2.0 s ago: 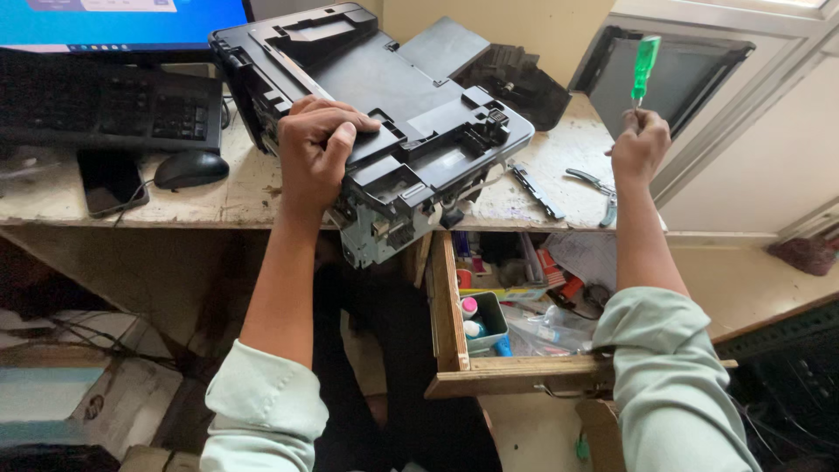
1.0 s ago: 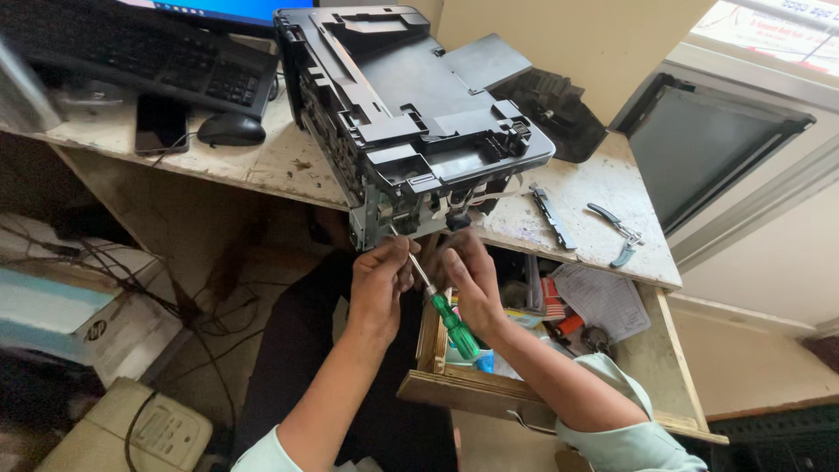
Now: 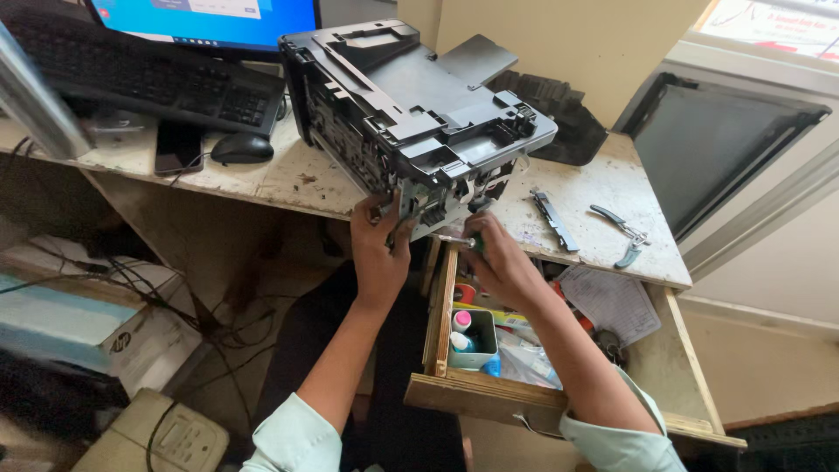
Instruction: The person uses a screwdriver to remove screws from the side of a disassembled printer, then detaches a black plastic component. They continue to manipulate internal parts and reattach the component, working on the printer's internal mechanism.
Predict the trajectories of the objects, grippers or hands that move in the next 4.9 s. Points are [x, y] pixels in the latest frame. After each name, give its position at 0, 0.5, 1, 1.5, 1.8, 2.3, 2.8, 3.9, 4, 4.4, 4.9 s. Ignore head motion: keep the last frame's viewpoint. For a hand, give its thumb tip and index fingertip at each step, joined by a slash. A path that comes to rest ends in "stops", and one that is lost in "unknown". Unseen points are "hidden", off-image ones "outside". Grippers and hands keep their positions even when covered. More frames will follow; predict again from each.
green-handled screwdriver: [469, 243] [478, 266] [481, 267] [479, 273] [481, 263] [474, 269] [475, 273] [478, 276] [476, 277] [469, 294] [525, 316]
left hand: [408, 223]/[405, 196] [428, 220]/[405, 201] [433, 222]/[418, 205] [428, 217]/[412, 205] [425, 221]/[411, 208] [460, 250]/[466, 256] [458, 238]/[464, 242] [424, 235]/[439, 225] [420, 230]/[433, 223] [431, 230]/[437, 229] [343, 221]/[340, 218]
right hand: [463, 246]/[467, 230] [485, 285]/[483, 257] [485, 286]/[483, 256] [483, 285]/[476, 260] [484, 278]/[494, 250] [478, 280]/[479, 282] [472, 284]/[489, 274] [481, 286]/[504, 276] [477, 293]/[506, 279] [466, 293]/[483, 279] [520, 327]/[532, 312]

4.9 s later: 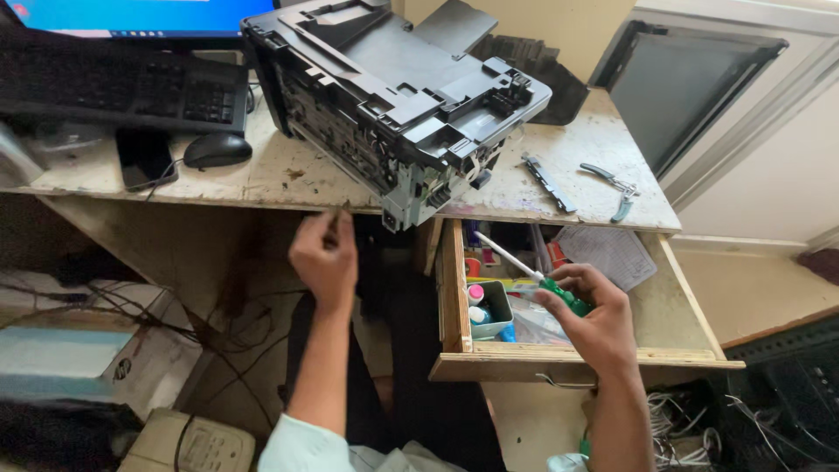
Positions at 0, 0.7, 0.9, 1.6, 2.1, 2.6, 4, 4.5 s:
green-handled screwdriver: [541, 281] [529, 228] [531, 226] [516, 224] [512, 226] stops
left hand: [342, 213]/[338, 210] [414, 199]/[382, 137] [470, 190]/[448, 139] [463, 182]/[447, 158] [457, 204]/[446, 187] [474, 194]/[480, 194] [466, 202]/[477, 189] [440, 187]/[449, 175]
right hand: [538, 292]/[548, 275] [522, 245]/[536, 227] [520, 239]/[534, 221] [515, 227]/[509, 230] [509, 233]/[517, 214] [508, 249]/[526, 209] [511, 236]/[522, 210] [502, 245]/[512, 225]

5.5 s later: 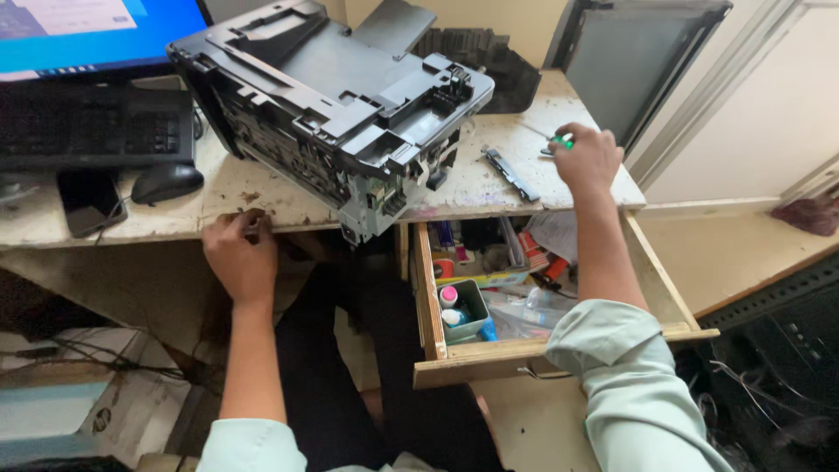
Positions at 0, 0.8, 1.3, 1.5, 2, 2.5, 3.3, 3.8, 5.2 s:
green-handled screwdriver: [557, 140] [545, 168] stops
narrow black plastic cover: [510, 174] [510, 174] [510, 174] [505, 174] [515, 161] [550, 107] [458, 185] [369, 212] [348, 230]
left hand: [261, 220]/[257, 215] [374, 200]/[351, 202] [382, 204]/[361, 210] [385, 205]/[364, 210] [379, 230]/[370, 210] [387, 250]/[371, 219] [394, 263]/[372, 224] [383, 262]/[353, 238] [371, 250]/[347, 226]
right hand: [551, 145]/[557, 135] [487, 188]/[516, 171] [485, 190]/[513, 177] [487, 190]/[515, 179] [514, 166]/[521, 169] [553, 128]/[535, 117] [455, 187]/[471, 178] [372, 224]/[393, 196] [374, 228]/[379, 223]

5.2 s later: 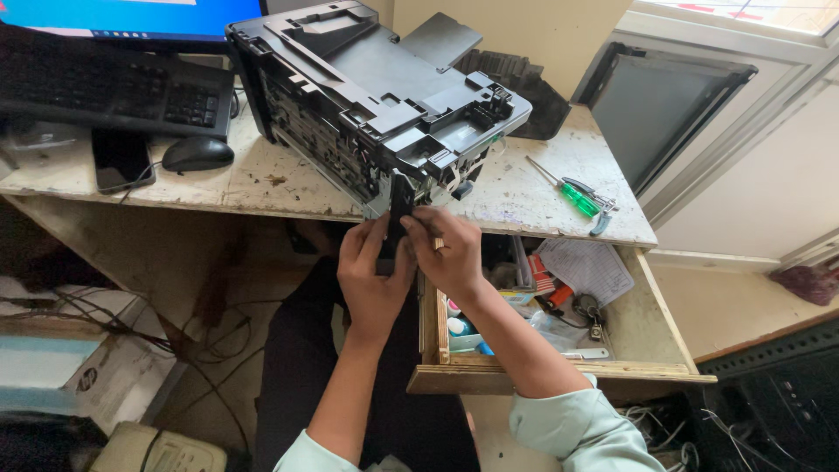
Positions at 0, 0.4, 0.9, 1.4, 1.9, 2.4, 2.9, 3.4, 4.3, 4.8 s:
narrow black plastic cover: [399, 214] [409, 219] [402, 209] [399, 211] [401, 207] [396, 206] [404, 202] stops
left hand: [405, 239]/[386, 212] [397, 254]/[383, 234] [396, 238]/[383, 217] [410, 229]/[395, 215] [413, 231]/[397, 218] [401, 228]/[394, 221] [408, 229]/[400, 220] [411, 224]/[406, 225] [411, 217]/[408, 230] [412, 224]/[405, 215]
right hand: [410, 219]/[416, 214] [420, 223]/[419, 221] [407, 219]/[418, 215] [422, 205]/[423, 192] [428, 196]/[424, 194] stops

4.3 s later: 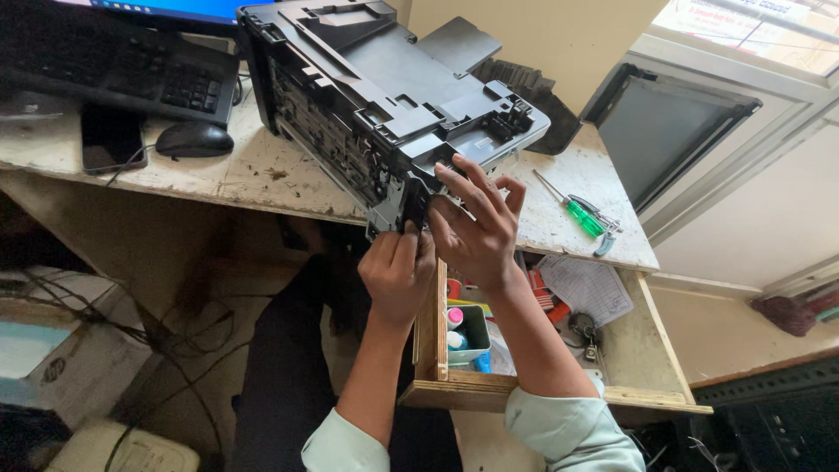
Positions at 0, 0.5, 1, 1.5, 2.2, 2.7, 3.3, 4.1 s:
left hand: [421, 230]/[417, 243] [421, 236]/[415, 228] [417, 229]/[414, 233] [414, 229]/[410, 229] [422, 232]/[411, 230] [425, 236]/[393, 222] stops

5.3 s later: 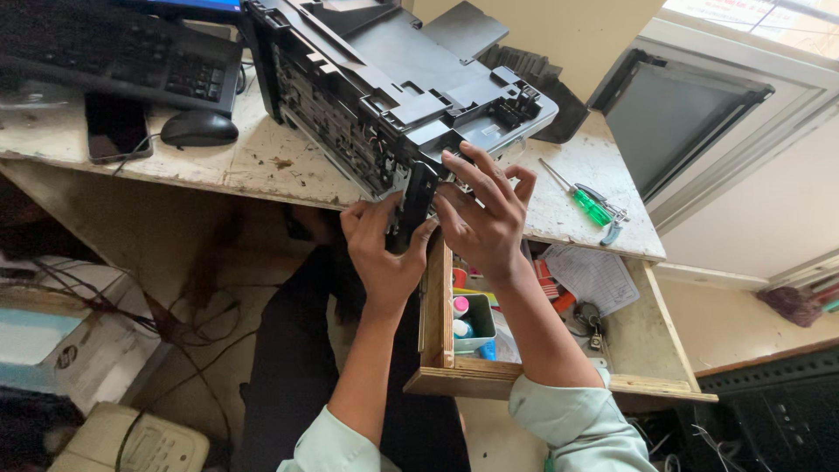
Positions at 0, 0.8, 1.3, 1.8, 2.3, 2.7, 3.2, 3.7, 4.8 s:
left hand: [432, 222]/[404, 198] [433, 225]/[405, 194] [427, 221]/[402, 194] [421, 232]/[404, 194] [402, 218]/[402, 196] [403, 214]/[401, 196] [411, 204]/[404, 198] stops
right hand: [441, 194]/[444, 196] [445, 192]/[445, 197] [434, 204]/[450, 211] [425, 215]/[430, 223] [414, 233]/[434, 247] [418, 229]/[424, 225] [415, 230]/[425, 235] [415, 228]/[431, 238] [411, 238]/[421, 230]

